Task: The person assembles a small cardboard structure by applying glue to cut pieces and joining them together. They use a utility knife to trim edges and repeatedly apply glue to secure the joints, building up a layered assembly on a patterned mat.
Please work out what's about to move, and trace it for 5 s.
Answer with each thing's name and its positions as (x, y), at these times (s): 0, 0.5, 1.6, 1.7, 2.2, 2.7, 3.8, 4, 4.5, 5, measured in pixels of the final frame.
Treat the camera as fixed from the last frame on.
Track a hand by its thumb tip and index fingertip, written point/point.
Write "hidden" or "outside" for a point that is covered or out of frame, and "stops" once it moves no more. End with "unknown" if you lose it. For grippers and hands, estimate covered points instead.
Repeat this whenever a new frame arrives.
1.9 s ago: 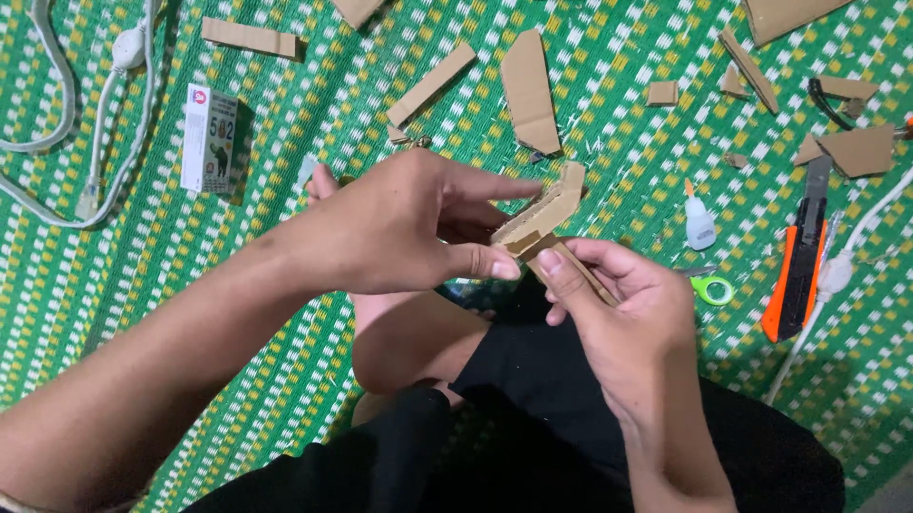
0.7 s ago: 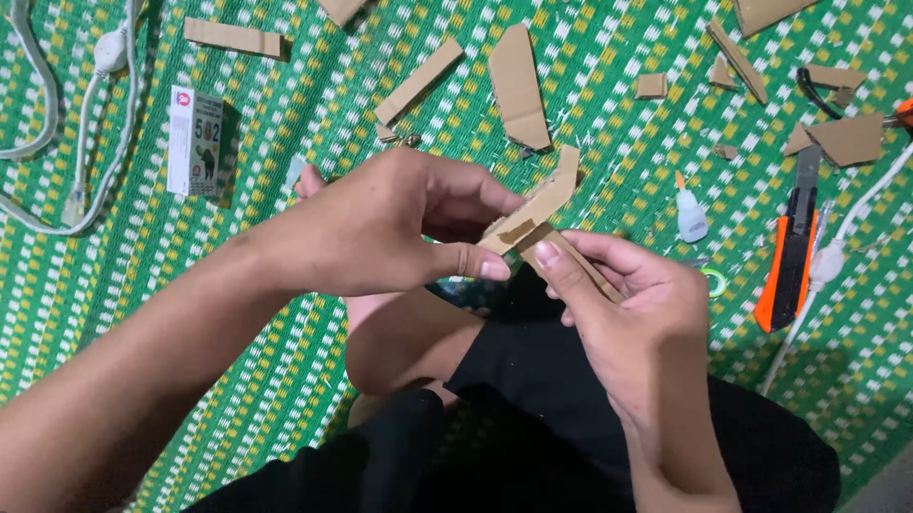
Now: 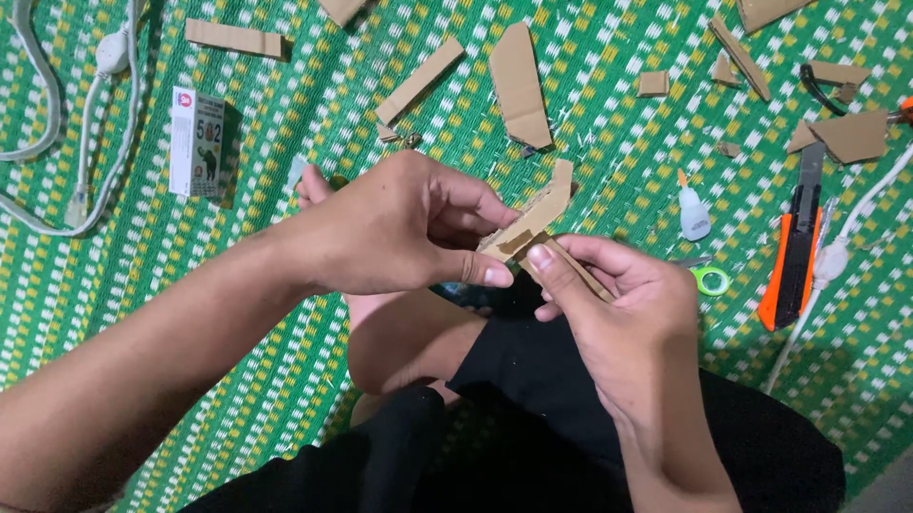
T-shaped cardboard assembly: (535, 237) (533, 233) (533, 230) (533, 230) (527, 230) (529, 235) (548, 241) (548, 238) (559, 231) (558, 231)
left hand: (496, 288)/(528, 249) (497, 281)/(521, 249) (492, 287)/(525, 227) (491, 281)/(526, 225) (497, 250)/(512, 204) (502, 265)/(510, 234) (524, 264)/(518, 234) (518, 264)/(502, 236) (536, 251)/(529, 229) (536, 250)/(525, 230)
right hand: (541, 260)/(545, 247) (537, 253)/(537, 241) (493, 275)/(499, 283) (494, 287)/(492, 281) (520, 295)/(488, 261) (518, 268)/(503, 267) (580, 261)/(556, 276) (585, 261)/(558, 269) (587, 254)/(569, 261) (580, 266)/(568, 259)

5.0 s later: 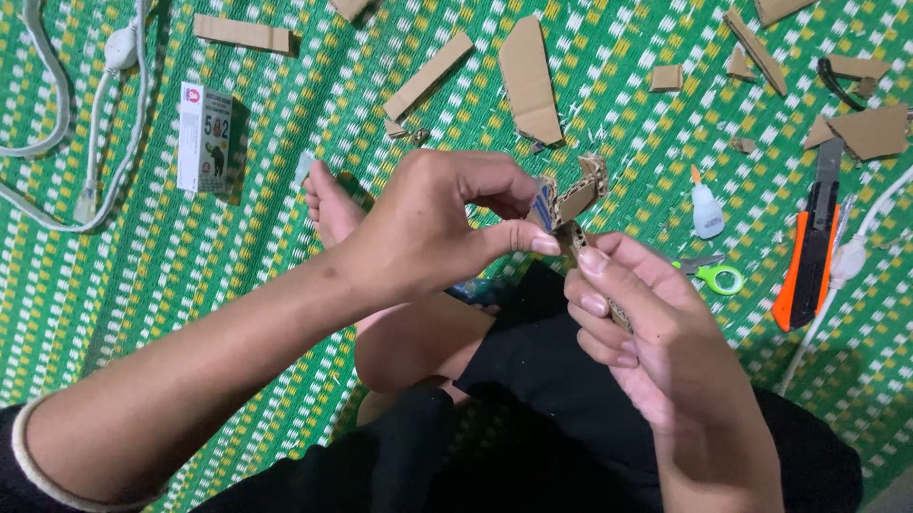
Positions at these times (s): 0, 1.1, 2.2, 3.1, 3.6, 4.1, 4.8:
T-shaped cardboard assembly: (571, 228) (567, 232) (587, 259) (593, 268) (582, 238) (580, 243) (582, 261)
left hand: (548, 247)/(538, 226) (542, 258)/(543, 232) (543, 254)/(574, 227) (521, 262)/(567, 248) (524, 283)/(565, 149) (537, 258)/(544, 161) (553, 276)/(555, 260)
right hand: (592, 264)/(580, 257) (581, 276)/(570, 258) (607, 266)/(565, 256) (602, 278)/(572, 266) (564, 277)/(545, 268) (529, 312)/(561, 232) (577, 307)/(603, 244)

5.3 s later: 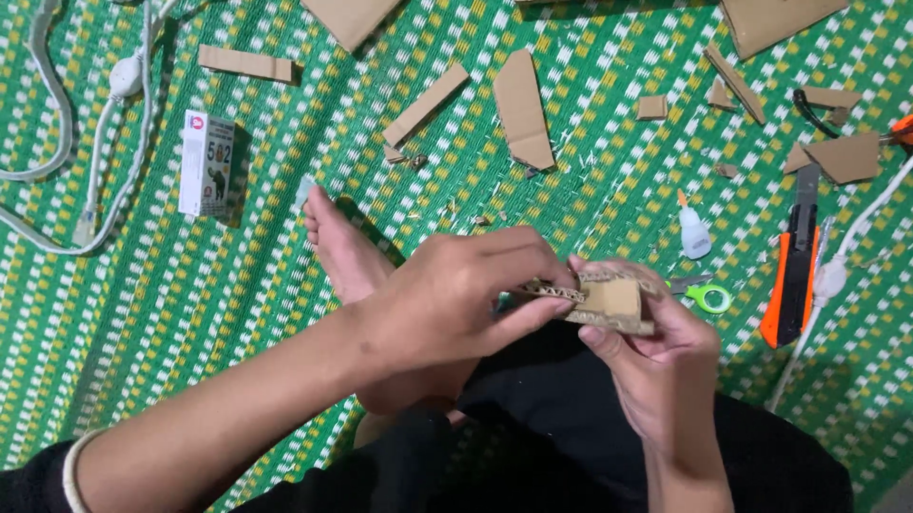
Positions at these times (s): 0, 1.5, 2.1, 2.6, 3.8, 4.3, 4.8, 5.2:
T-shaped cardboard assembly: (596, 298) (620, 361) (614, 357) (627, 356) (623, 350) (591, 276) (507, 198) (570, 228)
left hand: (551, 303)/(561, 288) (590, 332)/(621, 278) (580, 349)/(595, 295) (582, 346)/(592, 300) (582, 334)/(533, 330) (551, 283)/(547, 220) (483, 239)/(463, 211) (529, 274)/(481, 246)
right hand: (578, 331)/(597, 272) (583, 388)/(649, 339) (588, 378)/(640, 342) (596, 384)/(646, 323) (588, 377)/(619, 302) (621, 311)/(651, 241) (584, 271)/(567, 259) (520, 224)/(507, 230)

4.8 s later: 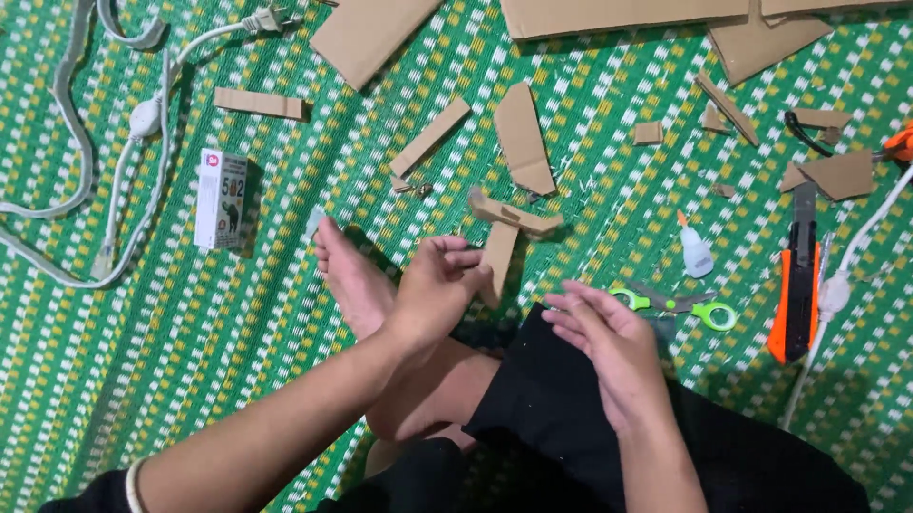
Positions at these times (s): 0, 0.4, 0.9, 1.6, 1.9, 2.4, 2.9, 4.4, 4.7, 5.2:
T-shaped cardboard assembly: (505, 235) (562, 263) (560, 300) (559, 266) (548, 262) (538, 265) (500, 255) (428, 219) stops
rectangular cardboard panel: (372, 33) (372, 33) (372, 33) (372, 33) (372, 33) (372, 33) (372, 33) (359, 29) (451, 103) (444, 112)
left hand: (483, 273)/(464, 247) (527, 305)/(482, 280) (480, 271)/(474, 260) (472, 249)/(468, 254) (464, 247)/(464, 239) (469, 269)/(480, 250) (406, 211)/(431, 195) (399, 56)/(348, 43) (437, 130)/(426, 101) (429, 140)/(424, 119)
right hand: (578, 301)/(562, 290) (517, 259)/(505, 264) (534, 293)/(529, 277) (528, 297)/(553, 296) (554, 298)/(574, 271) (540, 297)/(564, 270) (526, 287)/(539, 244) (451, 261)/(469, 255) (466, 261)/(474, 258) (468, 264)/(475, 259)

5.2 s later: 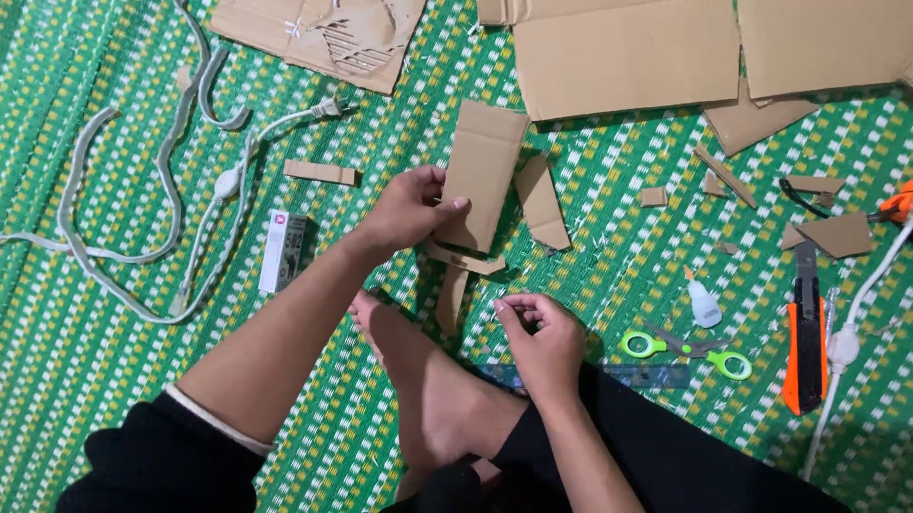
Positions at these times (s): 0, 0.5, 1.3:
rectangular cardboard panel: (481, 175) (486, 177) (574, 159)
left hand: (464, 203)/(460, 187) (468, 203)/(463, 189) (532, 196)/(530, 174)
right hand: (497, 313)/(504, 308) (501, 307)/(507, 304) (838, 388)/(892, 376)

